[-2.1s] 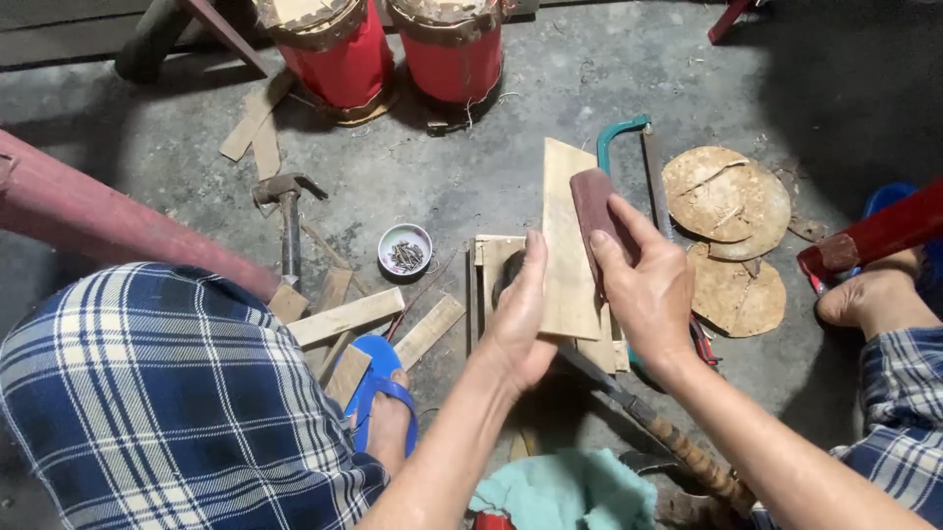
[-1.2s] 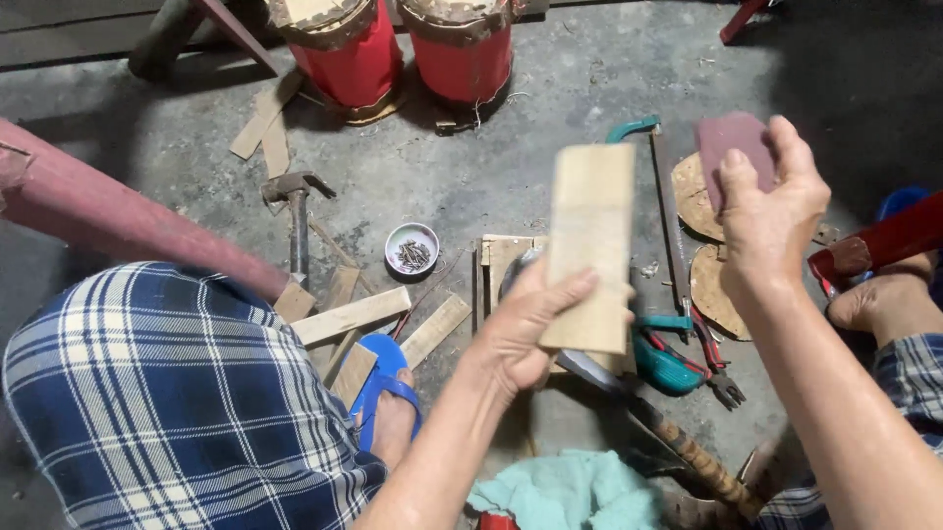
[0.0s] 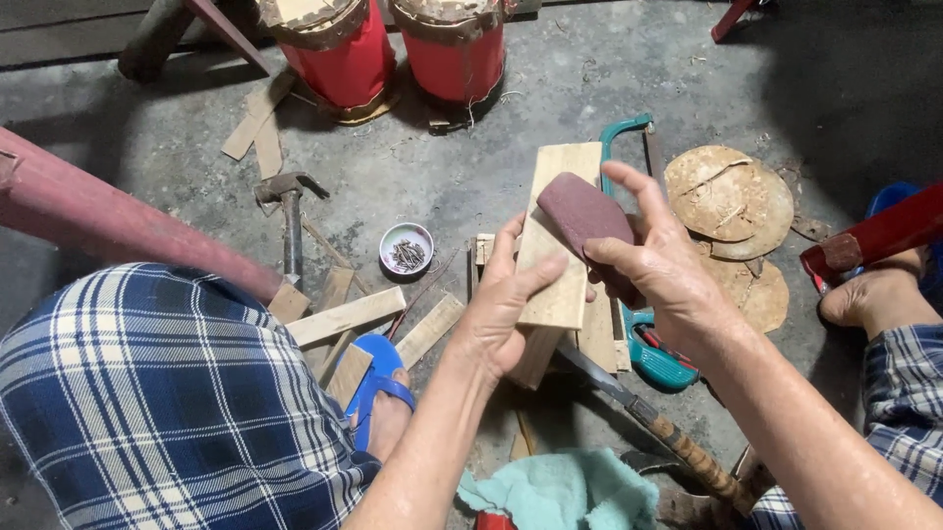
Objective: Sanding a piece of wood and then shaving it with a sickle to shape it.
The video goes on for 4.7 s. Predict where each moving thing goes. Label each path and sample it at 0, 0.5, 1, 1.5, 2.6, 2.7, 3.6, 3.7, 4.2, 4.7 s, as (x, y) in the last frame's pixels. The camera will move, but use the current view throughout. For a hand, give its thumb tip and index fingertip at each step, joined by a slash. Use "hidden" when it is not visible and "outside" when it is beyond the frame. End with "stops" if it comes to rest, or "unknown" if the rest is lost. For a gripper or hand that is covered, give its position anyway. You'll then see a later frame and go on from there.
wide pale wooden plank: (560, 236) (538, 237) (536, 246) (575, 256) (588, 269) (542, 247) (590, 273) (574, 257) (570, 264) (591, 273)
maroon sandpaper: (585, 216) (590, 225) (546, 241) (576, 221) (603, 216) (540, 254) (612, 208) (582, 225) (579, 222) (616, 202)
left hand: (572, 260)/(543, 211) (538, 238)/(527, 221) (539, 236)/(530, 219) (564, 259)/(560, 251) (581, 265)/(568, 243) (542, 245)/(539, 227) (580, 266)/(571, 255) (558, 254)/(556, 248) (551, 266)/(552, 255) (572, 269)/(572, 256)
right hand: (582, 241)/(602, 178) (573, 233)/(596, 186) (546, 243)/(546, 218) (528, 263)/(529, 226) (590, 213)/(602, 185) (543, 260)/(549, 227) (614, 205)/(628, 183) (567, 223)/(581, 195) (571, 228)/(585, 204) (609, 210)/(630, 182)

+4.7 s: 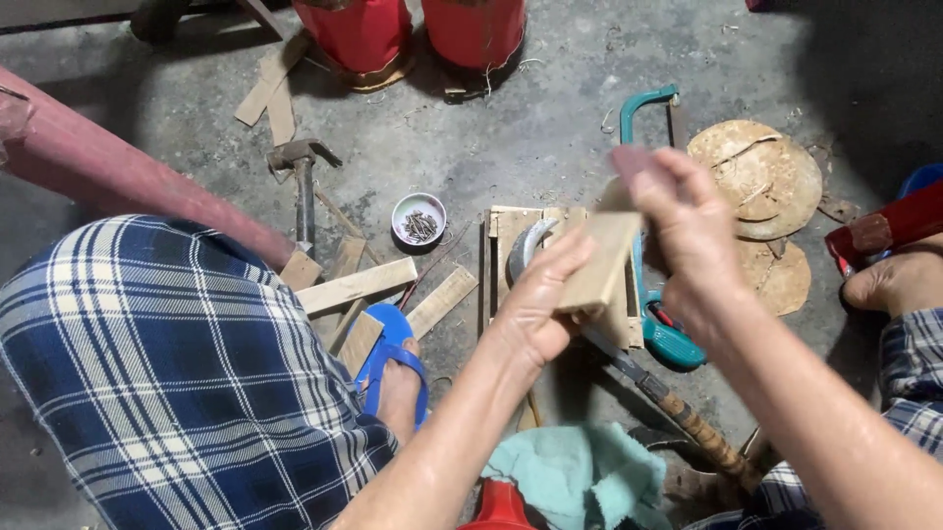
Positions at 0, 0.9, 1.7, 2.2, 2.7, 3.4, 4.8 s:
wide pale wooden plank: (607, 246) (629, 230) (626, 252) (611, 251) (594, 232) (577, 214) (570, 207)
maroon sandpaper: (638, 171) (717, 146) (686, 139) (651, 157) (586, 196) (583, 204) (568, 213)
left hand: (588, 240)/(587, 229) (606, 253)/(634, 229) (605, 231)/(654, 251) (595, 222)/(642, 232) (564, 203)/(607, 229) (564, 200)/(574, 209) (535, 193)/(580, 202)
right hand: (631, 177)/(653, 150) (714, 115)/(697, 121) (667, 150)/(720, 92) (645, 159)/(658, 130) (586, 205)/(591, 170) (586, 215)/(606, 177) (573, 234)/(578, 187)

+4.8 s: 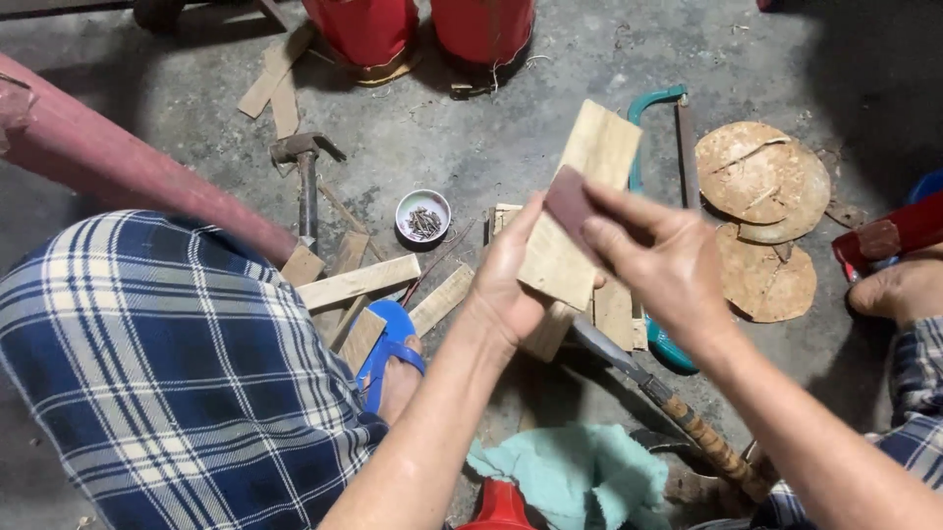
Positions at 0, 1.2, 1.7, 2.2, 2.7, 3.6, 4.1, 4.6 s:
wide pale wooden plank: (581, 205) (602, 224) (593, 208) (593, 217) (599, 220) (580, 200) (560, 197) (537, 204)
maroon sandpaper: (579, 211) (636, 161) (607, 187) (604, 188) (642, 164) (752, 215) (729, 334) (729, 334)
sickle with wooden handle: (631, 368) (631, 368) (631, 368) (631, 368) (631, 368) (631, 368) (614, 358) (625, 350)
narrow wooden slat with holes: (551, 328) (551, 328) (551, 328) (551, 328) (551, 328) (551, 328) (551, 328) (584, 286)
left hand: (545, 190)/(590, 200) (577, 208)/(619, 217) (559, 193)/(610, 210) (559, 200)/(605, 218) (568, 204)/(617, 222) (535, 188)/(601, 200) (531, 181)/(584, 195) (534, 202)/(543, 201)
right hand: (584, 232)/(590, 185) (646, 178)/(644, 136) (616, 208)/(624, 164) (612, 203)/(618, 160) (649, 188)/(655, 139) (766, 210)/(773, 211) (610, 372)/(644, 333) (631, 364)/(645, 355)

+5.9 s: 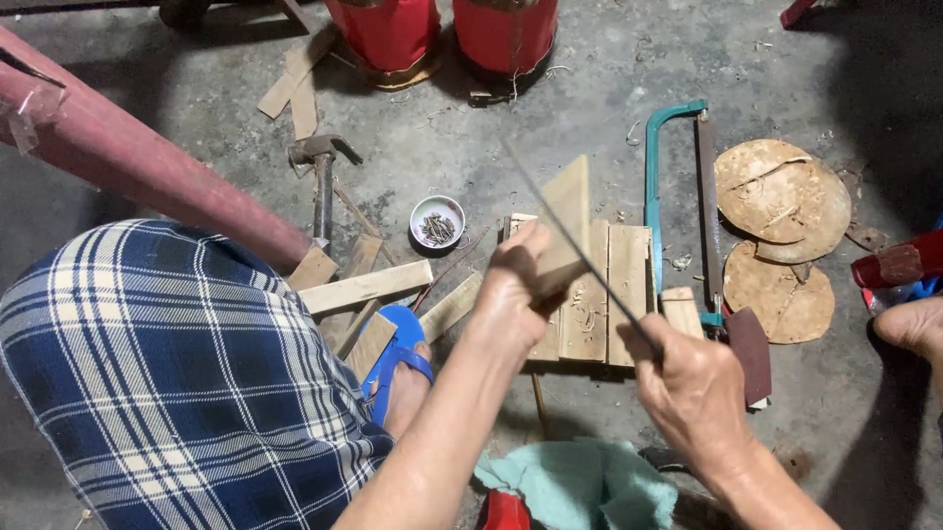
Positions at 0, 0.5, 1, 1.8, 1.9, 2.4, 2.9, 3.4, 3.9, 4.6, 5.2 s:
wide pale wooden plank: (564, 225) (578, 235) (600, 245) (616, 265) (621, 276) (563, 249) (586, 277) (592, 272) (563, 260) (594, 284) (540, 245)
sickle with wooden handle: (607, 291) (614, 287) (644, 257) (698, 256) (727, 244) (612, 298) (641, 268) (655, 272) (610, 295) (691, 253) (592, 303)
left hand: (550, 230)/(548, 220) (563, 239)/(549, 227) (586, 264)/(583, 258) (603, 270)/(617, 252) (607, 278)/(618, 262) (545, 249)/(541, 224) (573, 263)/(558, 236) (578, 263)/(560, 233) (547, 261)/(556, 229) (581, 274)/(582, 231) (521, 252)/(515, 226)
right hand: (625, 334)/(630, 344) (631, 331)/(645, 352) (664, 325)/(662, 330) (706, 283)/(692, 300) (746, 284)/(721, 294) (641, 344)/(638, 349) (675, 315)/(657, 313) (688, 324)/(656, 308) (647, 336)/(635, 345) (712, 288)/(687, 293) (622, 349)/(615, 357)

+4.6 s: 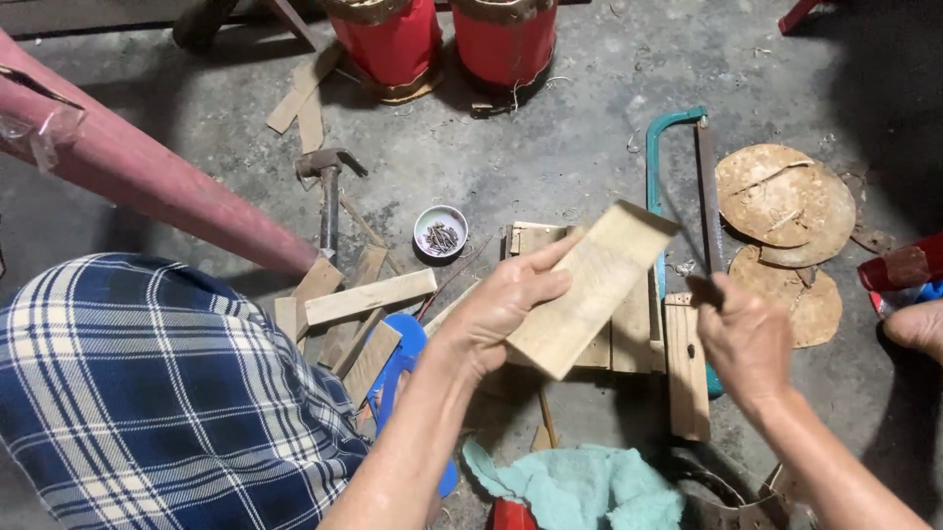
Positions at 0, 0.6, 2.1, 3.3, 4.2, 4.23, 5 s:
wide pale wooden plank: (592, 290) (540, 251) (547, 258) (577, 268) (574, 265) (572, 264) (568, 255)
sickle with wooden handle: (687, 258) (587, 309) (591, 309) (626, 278) (624, 281) (623, 280) (613, 291)
left hand: (577, 280)/(580, 237) (521, 259)/(516, 233) (532, 260)/(526, 239) (558, 275)/(548, 260) (545, 265)/(538, 250) (547, 265)/(542, 250) (552, 255)/(556, 230)
right hand: (716, 291)/(691, 297) (625, 354)/(619, 363) (609, 347)/(603, 353) (647, 318)/(629, 325) (648, 317)/(627, 326) (644, 317)/(625, 330) (641, 318)/(626, 337)

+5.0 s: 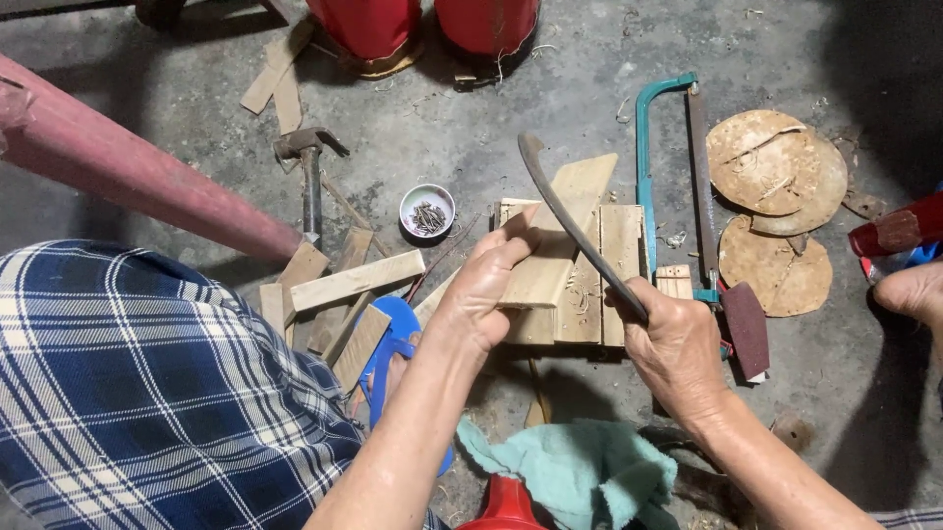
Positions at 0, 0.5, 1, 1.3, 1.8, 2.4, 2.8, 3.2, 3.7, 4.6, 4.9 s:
wide pale wooden plank: (557, 233) (560, 234) (566, 237) (556, 230) (557, 230) (554, 230) (576, 254) (567, 247) (542, 230) (554, 238) (574, 249)
sickle with wooden handle: (604, 268) (607, 260) (616, 250) (606, 265) (606, 265) (606, 268) (630, 238) (628, 251) (598, 273) (611, 262) (634, 237)
left hand: (541, 233)/(544, 208) (539, 239)/(547, 207) (538, 238)/(531, 219) (535, 234)/(536, 210) (540, 229)/(541, 203) (535, 235)/(528, 213) (555, 253)/(550, 224) (544, 247)/(534, 225) (526, 230)/(524, 202) (526, 241)/(514, 230) (554, 248)/(545, 225)
right hand: (632, 295)/(617, 314) (638, 288)/(620, 306) (648, 284)/(629, 292) (638, 299)/(624, 314) (639, 298)/(625, 315) (640, 297)/(626, 313) (658, 304)/(639, 286) (655, 294)/(633, 297) (629, 302)/(620, 327) (628, 288)/(618, 312) (648, 266)/(641, 293)

